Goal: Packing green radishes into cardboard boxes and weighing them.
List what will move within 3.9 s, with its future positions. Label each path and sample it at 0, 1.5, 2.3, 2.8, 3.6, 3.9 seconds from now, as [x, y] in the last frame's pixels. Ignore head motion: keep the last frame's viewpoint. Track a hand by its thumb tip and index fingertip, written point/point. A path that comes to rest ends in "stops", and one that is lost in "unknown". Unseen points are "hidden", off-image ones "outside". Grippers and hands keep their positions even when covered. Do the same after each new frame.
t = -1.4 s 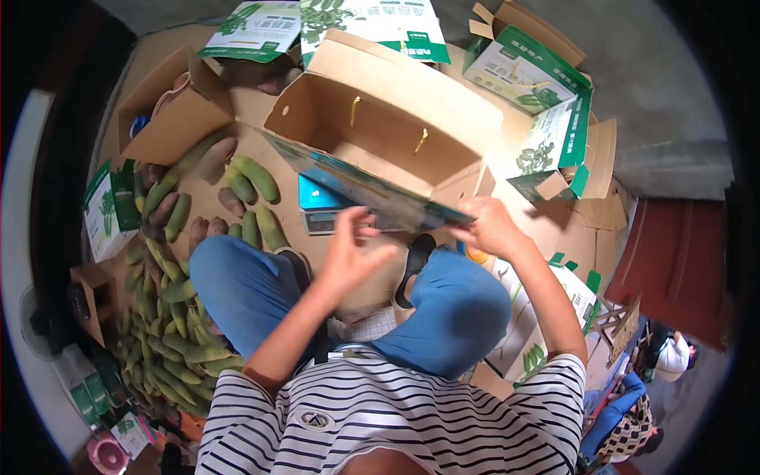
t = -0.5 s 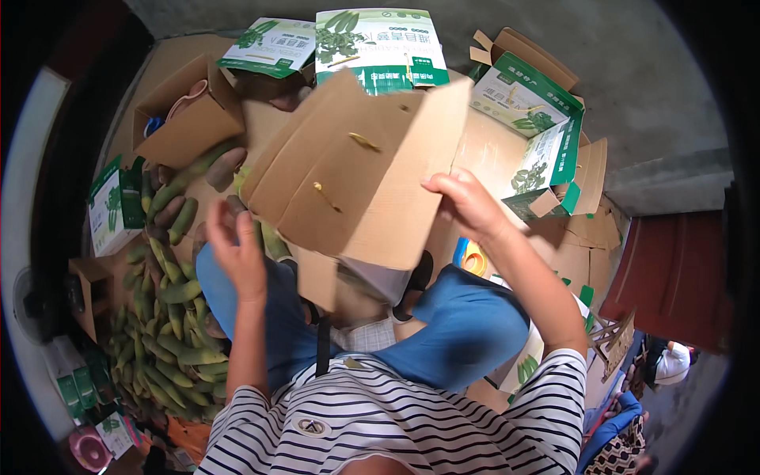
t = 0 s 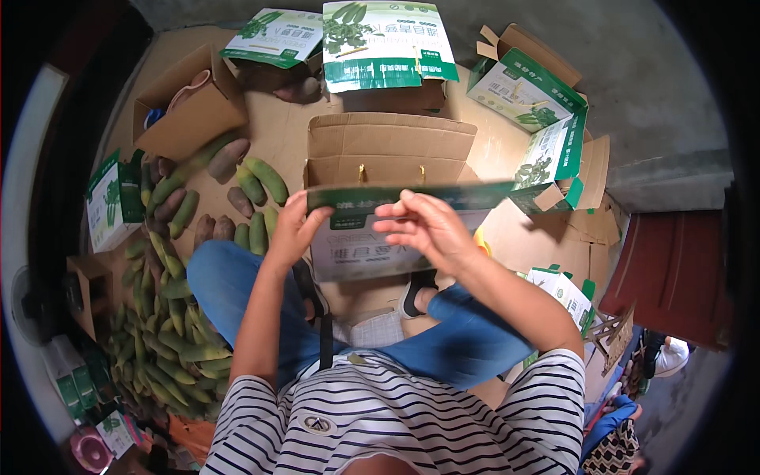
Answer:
green and white cardboard radish box: [394, 204] [362, 225] [362, 213] [362, 213] [365, 218] [364, 219]
blue and orange tape dispenser: [481, 245] [478, 247] [482, 236] [436, 242] [406, 213] [404, 212]
left hand: [327, 210]/[328, 202] [259, 192]/[269, 193] [431, 195]/[446, 198] [387, 218]/[390, 219] [287, 219]/[287, 221] [291, 216]/[288, 216]
right hand: [408, 193]/[395, 207] [472, 255]/[480, 256] [522, 258]/[520, 242] [471, 253]/[473, 238] [418, 223]/[438, 209] [416, 220]/[437, 207]

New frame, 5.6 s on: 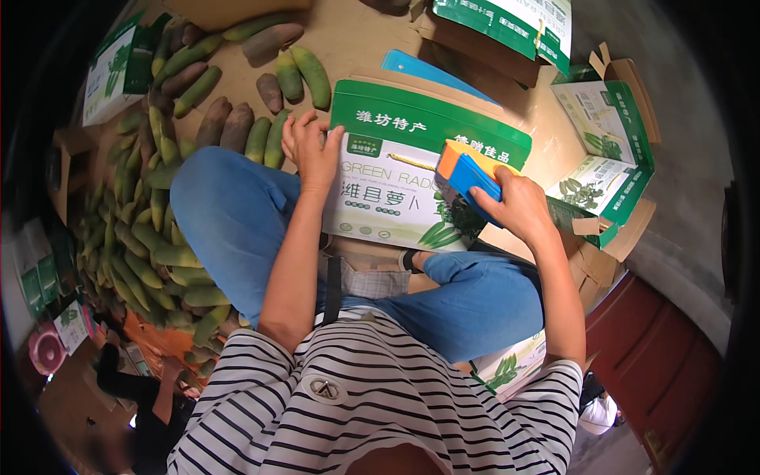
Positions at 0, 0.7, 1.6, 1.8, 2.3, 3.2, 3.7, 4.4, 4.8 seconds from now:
green and white cardboard radish box: [416, 166] [418, 171] [415, 171] [419, 173] [424, 176] [419, 172] [429, 179] [435, 166] [432, 162]
blue and orange tape dispenser: [471, 178] [471, 173] [494, 187] [544, 203] [542, 200] [546, 215] [521, 243] [510, 255] [510, 255]
left hand: [341, 131]/[330, 128] [435, 118]/[439, 84] [397, 157]/[442, 97] [396, 156]/[443, 96] [437, 164]/[475, 99] [502, 191]/[503, 169] [487, 190]/[490, 159] [473, 178]/[509, 126] [469, 181]/[495, 115]
right hand: [478, 191]/[500, 188] [473, 188]/[493, 182] [498, 203]/[514, 195] [542, 214]/[555, 208] [540, 209]/[554, 208] [545, 215]/[549, 222] [515, 242]/[522, 253] [488, 176]/[503, 154] [506, 171]/[495, 164]

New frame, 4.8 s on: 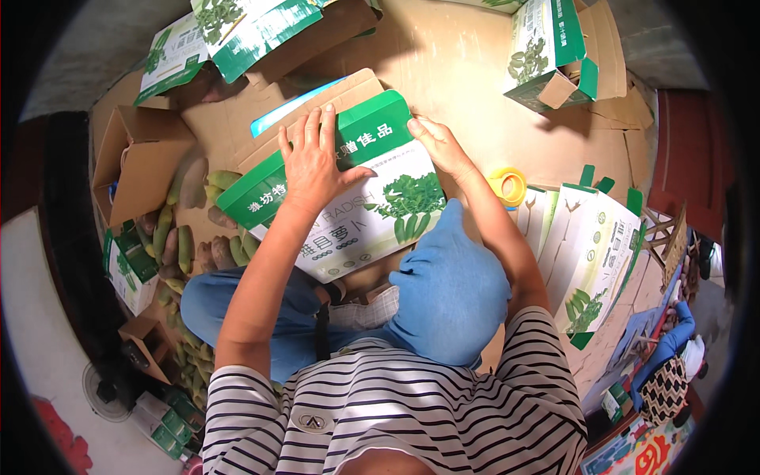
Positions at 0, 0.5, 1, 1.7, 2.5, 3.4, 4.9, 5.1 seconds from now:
left hand: [373, 174]/[329, 107] [365, 176]/[316, 116] [360, 178]/[335, 139] [323, 217]/[289, 198] [262, 216]/[263, 216] [273, 210]/[264, 220] [261, 214]/[263, 231] [260, 215]/[262, 234]
right hand: [406, 129]/[399, 129] [411, 147]/[405, 134] [405, 127]/[406, 131] [408, 123]/[410, 123] [413, 119]/[413, 116] [379, 141]/[404, 105] [409, 153]/[417, 114] [387, 144]/[403, 111]

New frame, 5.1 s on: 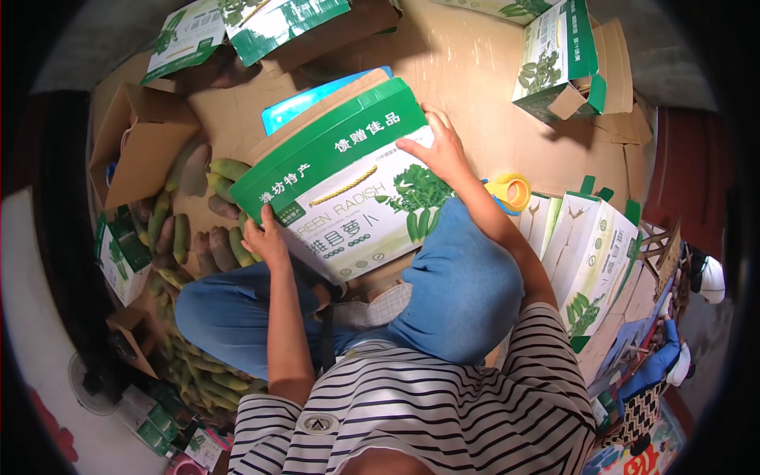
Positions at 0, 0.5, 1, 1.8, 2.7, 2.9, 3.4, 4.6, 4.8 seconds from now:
green and white cardboard radish box: [344, 184] [344, 184] [347, 184] [346, 190] [348, 185] [352, 186] [352, 182] [298, 115] [298, 115]
left hand: [265, 205]/[265, 225] [265, 204]/[266, 222] [269, 208]/[269, 220] [261, 214]/[272, 216] [281, 210]/[273, 216] [297, 214]/[267, 214] [253, 228]/[256, 229] [175, 238]/[159, 202] [201, 276]/[183, 250]
right hand: [404, 141]/[421, 109] [420, 124]/[424, 133] [386, 131]/[422, 109] [340, 159]/[312, 149] [401, 141]/[404, 94] [418, 133]/[433, 97] [448, 125]/[441, 119] [506, 213]/[511, 205] [490, 208]/[502, 196]

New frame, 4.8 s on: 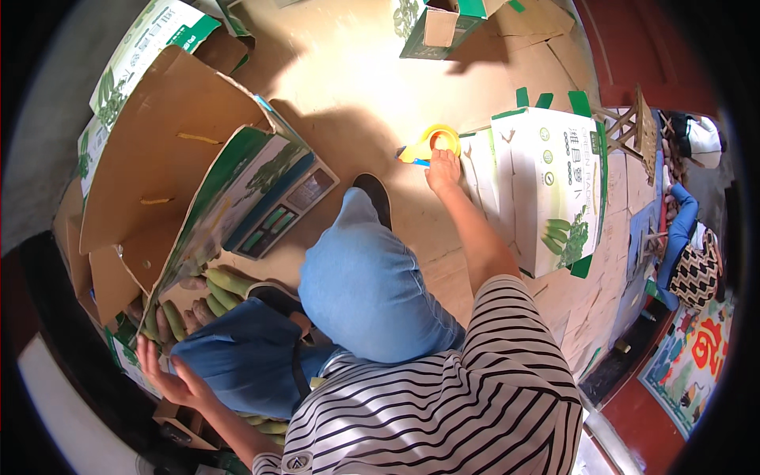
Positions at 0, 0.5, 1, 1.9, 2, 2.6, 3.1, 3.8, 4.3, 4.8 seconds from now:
blue and orange tape dispenser: [430, 147] [408, 175] [464, 231] [551, 179] [551, 178] [510, 116] [458, 79] [464, 79] [487, 68] [480, 66]
green and white cardboard radish box: [442, 21] [442, 21] [442, 21] [442, 21] [442, 21] [442, 21] [442, 21] [442, 21] [442, 21] outside
left hand: [167, 359]/[146, 345] [232, 339]/[221, 320] [293, 348]/[297, 334] [418, 266]/[429, 237] [420, 267]/[431, 238] [436, 282]/[454, 261] [447, 296]/[465, 282] [467, 294]/[472, 293] [478, 303]/[480, 296] [474, 334]/[493, 311]
right hand: [427, 170]/[434, 153] [414, 186]/[417, 182] [473, 238]/[451, 229] [573, 203]/[550, 176] [574, 201]/[551, 173] [544, 120]/[517, 105] [459, 69]/[456, 76] [455, 73]/[466, 90] [460, 65]/[483, 67] outside

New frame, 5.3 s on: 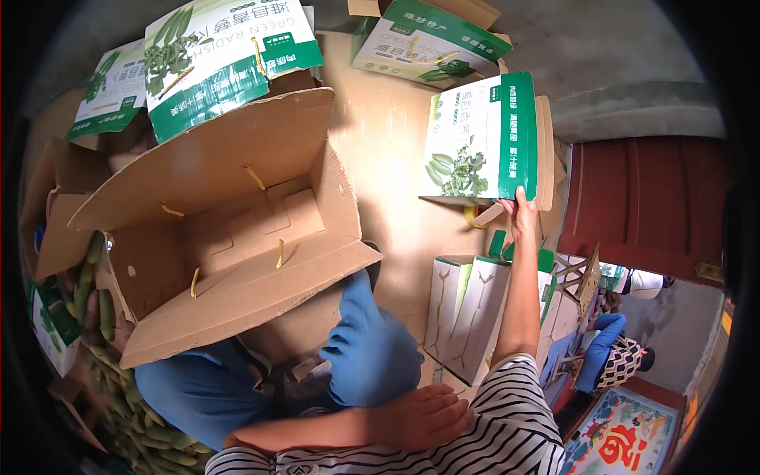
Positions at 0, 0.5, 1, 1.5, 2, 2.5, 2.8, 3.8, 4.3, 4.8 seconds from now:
green and white cardboard radish box: [487, 142] [483, 158] [452, 104] [467, 130] stops
green and white cardboard radish box: [499, 309] [499, 309] [499, 309] [497, 309] [480, 297] [483, 294] [486, 296] [517, 315] [517, 321] [516, 322]
left hand: [451, 424]/[471, 412] [434, 408]/[455, 391] [437, 385]/[453, 375] [432, 385]/[453, 379] unknown
right hand: [520, 185]/[515, 182] [473, 201]/[472, 201] [455, 72]/[458, 54] [536, 314]/[544, 310] [517, 338]/[504, 345] [515, 333]/[499, 325] [507, 343]/[508, 327] [494, 375]/[534, 352] [487, 384]/[531, 361] [486, 385]/[530, 364]

